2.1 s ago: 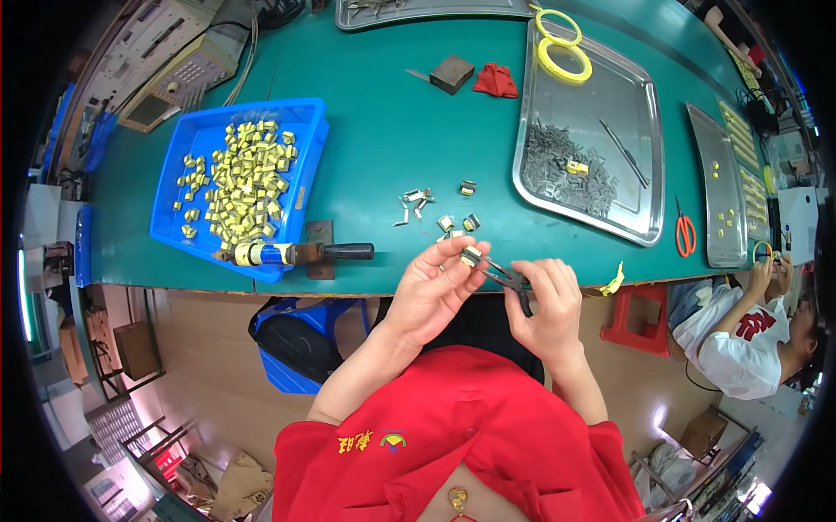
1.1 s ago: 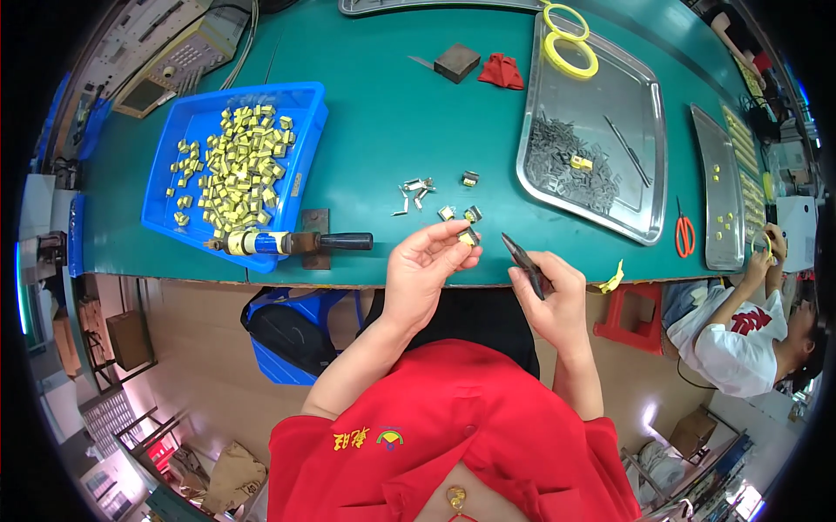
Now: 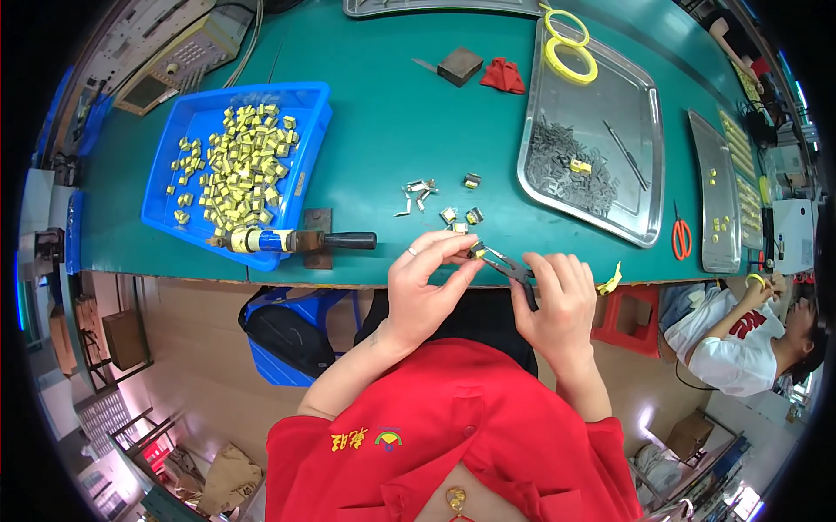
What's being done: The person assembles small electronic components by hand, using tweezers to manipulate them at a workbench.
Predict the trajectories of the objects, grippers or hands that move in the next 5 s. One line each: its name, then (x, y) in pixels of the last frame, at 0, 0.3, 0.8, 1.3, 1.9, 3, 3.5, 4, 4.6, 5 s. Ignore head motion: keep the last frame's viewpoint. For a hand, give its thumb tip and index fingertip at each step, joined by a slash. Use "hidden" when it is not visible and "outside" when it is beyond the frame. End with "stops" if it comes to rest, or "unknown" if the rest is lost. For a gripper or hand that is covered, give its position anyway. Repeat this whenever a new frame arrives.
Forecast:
black needle-nose pliers: (520, 274) (518, 275) (541, 255) (506, 274) (529, 277) (521, 279) (516, 280) (525, 277) (514, 267) (515, 273)
left hand: (475, 265)/(472, 237) (475, 264)/(474, 241) (466, 254)/(459, 237) (470, 256)/(462, 241) (474, 272)/(465, 253) (455, 249)/(464, 240) (463, 255)/(467, 248) (469, 260)/(475, 253) (467, 247)/(475, 231) (470, 251)/(480, 232)
right hand: (522, 281)/(532, 260) (522, 282)/(529, 260) (540, 267)/(548, 251) (510, 282)/(518, 268) (538, 282)/(543, 269) (527, 285)/(532, 265) (532, 280)/(536, 261) (537, 271)/(538, 257) (512, 272)/(519, 264) (518, 275)/(523, 269)

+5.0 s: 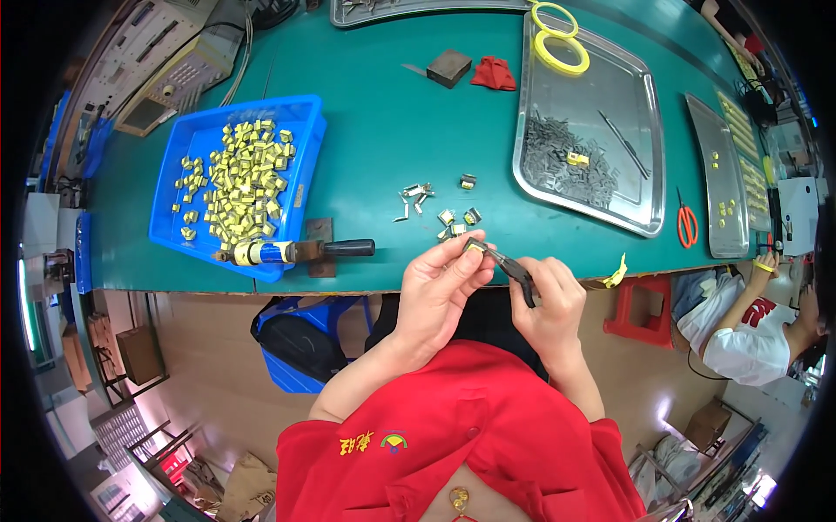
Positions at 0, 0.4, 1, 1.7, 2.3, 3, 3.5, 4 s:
black needle-nose pliers: (517, 271) (517, 265) (522, 264) (523, 279) (520, 277) (558, 259) (528, 257) (524, 275)
bent gray metal lamination: hidden hidden hidden hidden hidden (527, 237) (502, 239) (501, 246)
left hand: (469, 252)/(479, 232) (469, 249)/(480, 231) (475, 247)/(479, 225) (488, 272)/(488, 239) (484, 271)/(487, 245) (470, 249)/(475, 226) (465, 256)/(468, 229) (475, 275)/(475, 243)
right hand: (520, 273)/(524, 267) (522, 268)/(525, 258) (525, 267)/(531, 259) (528, 282)/(533, 269) (523, 282)/(532, 274) (549, 262)/(559, 255) (525, 262)/(536, 253) (524, 282)/(533, 273)

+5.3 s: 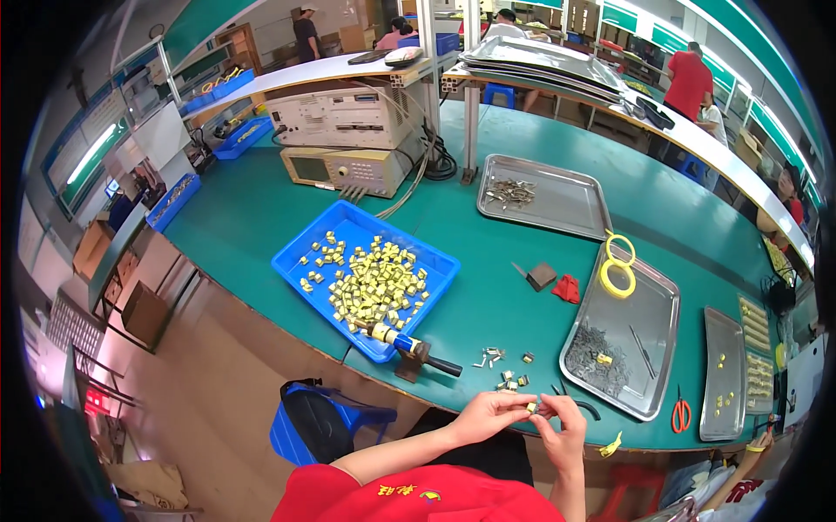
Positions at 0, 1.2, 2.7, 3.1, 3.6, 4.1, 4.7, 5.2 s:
small yellow-taped transformer: (532, 407) (530, 407) (520, 420) (539, 413) (523, 415) (513, 414) (514, 415) (493, 411)
E-shaped metal lamination: hidden hidden hidden hidden hidden (523, 417) (525, 408) (526, 400)
left hand: (522, 415)/(534, 397) (522, 415)/(532, 401) (510, 421)/(519, 409) (505, 412)/(515, 400) (510, 420)/(523, 401) (502, 419)/(514, 404) (502, 418)/(514, 404) (482, 418)/(492, 401)
right hand: (532, 419)/(543, 397) (531, 416)/(536, 403) (522, 428)/(527, 412) (538, 421)/(545, 406) (522, 424)/(530, 405) (522, 427)/(528, 410) (517, 424)/(523, 409) (531, 419)/(536, 403)

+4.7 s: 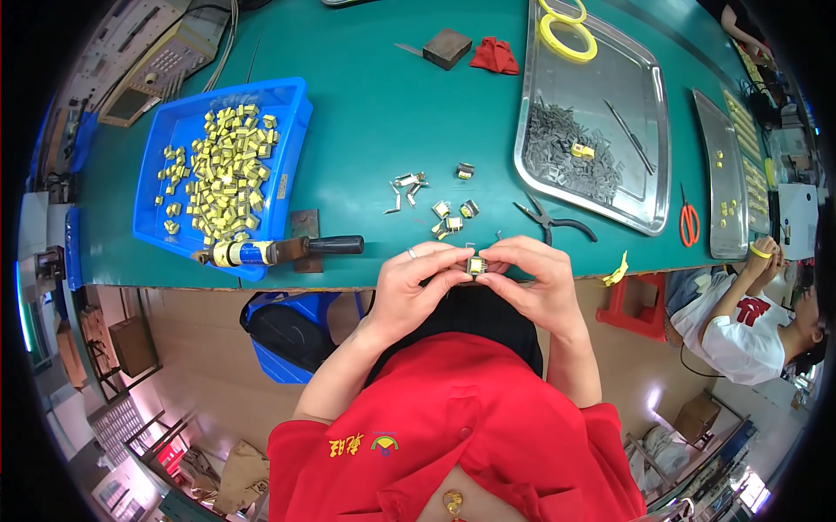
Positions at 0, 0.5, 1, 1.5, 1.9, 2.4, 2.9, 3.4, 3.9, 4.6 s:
small yellow-taped transformer: (475, 265) (443, 265) (474, 274) (488, 262) (491, 262) (481, 265) (475, 263) (471, 260) (485, 258) (482, 263)
left hand: (460, 272)/(469, 250) (433, 279)/(437, 252) (460, 286)/(468, 259) (455, 272)/(461, 245) (455, 265)/(462, 241) (464, 274)/(473, 248) (460, 272)/(469, 248) (459, 271)/(463, 245) (457, 270)/(465, 243) (467, 275)/(476, 247)
right hand: (484, 277)/(485, 254) (501, 262)/(501, 240) (478, 287)/(478, 260) (490, 276)/(492, 250) stops

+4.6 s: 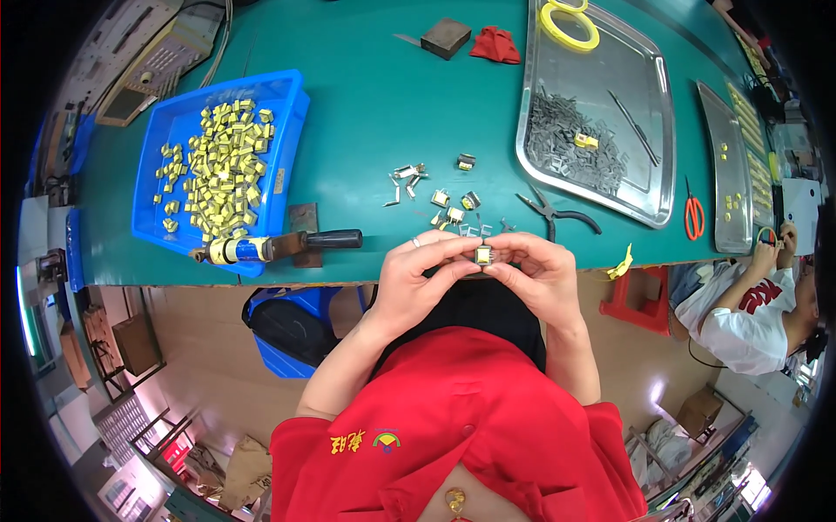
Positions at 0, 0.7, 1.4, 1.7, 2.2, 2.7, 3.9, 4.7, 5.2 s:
small yellow-taped transformer: (483, 256) (480, 260) (471, 256) (473, 257) (473, 261) (480, 260) (501, 251) (487, 264) (487, 265)
right hand: (489, 270)/(488, 239) (489, 272)/(487, 246) (485, 273)/(488, 239) (479, 273)/(484, 243) (480, 272)/(484, 249) (492, 270)/(489, 246) (507, 263)/(505, 237) (495, 276)/(492, 250) (494, 277)/(491, 250)

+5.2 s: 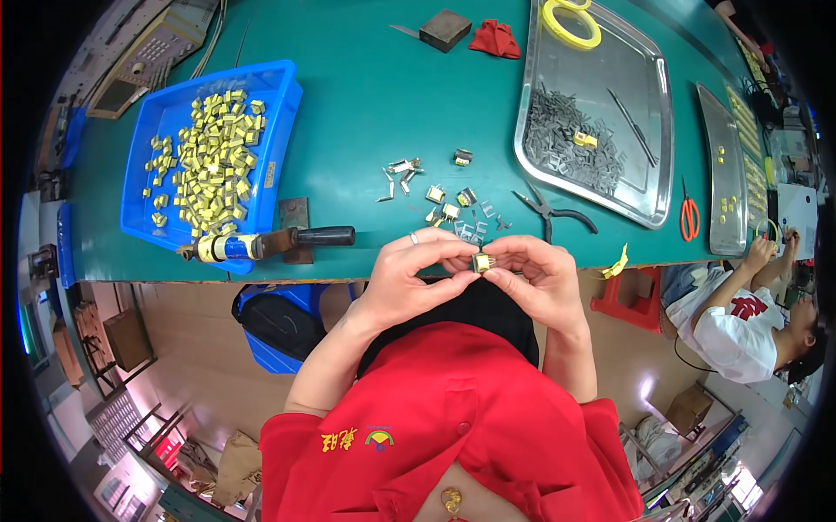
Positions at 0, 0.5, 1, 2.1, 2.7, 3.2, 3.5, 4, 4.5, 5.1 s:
small yellow-taped transformer: (482, 262) (479, 261) (496, 251) (481, 249) (491, 244) (469, 238) (468, 239) (460, 231) (429, 230) (461, 250)
E-shaped metal lamination: hidden hidden hidden hidden hidden hidden hidden (492, 249) (505, 234) hidden
left hand: (469, 277)/(474, 251) (468, 273)/(474, 248) (460, 270)/(468, 246) (461, 259)/(474, 237) (465, 257)/(478, 223) (458, 240)/(470, 222) (455, 236)/(467, 219) (444, 230)/(454, 215) (411, 227)/(432, 212) (438, 247)/(460, 233)
right hand: (489, 275)/(486, 248) (488, 274)/(487, 248) (500, 265)/(499, 238) (487, 265)/(488, 237) (492, 261)/(494, 230) (497, 256)/(504, 233) (488, 256)/(495, 223) (496, 258)/(501, 234) (506, 246)/(513, 222) (479, 268)/(484, 244)

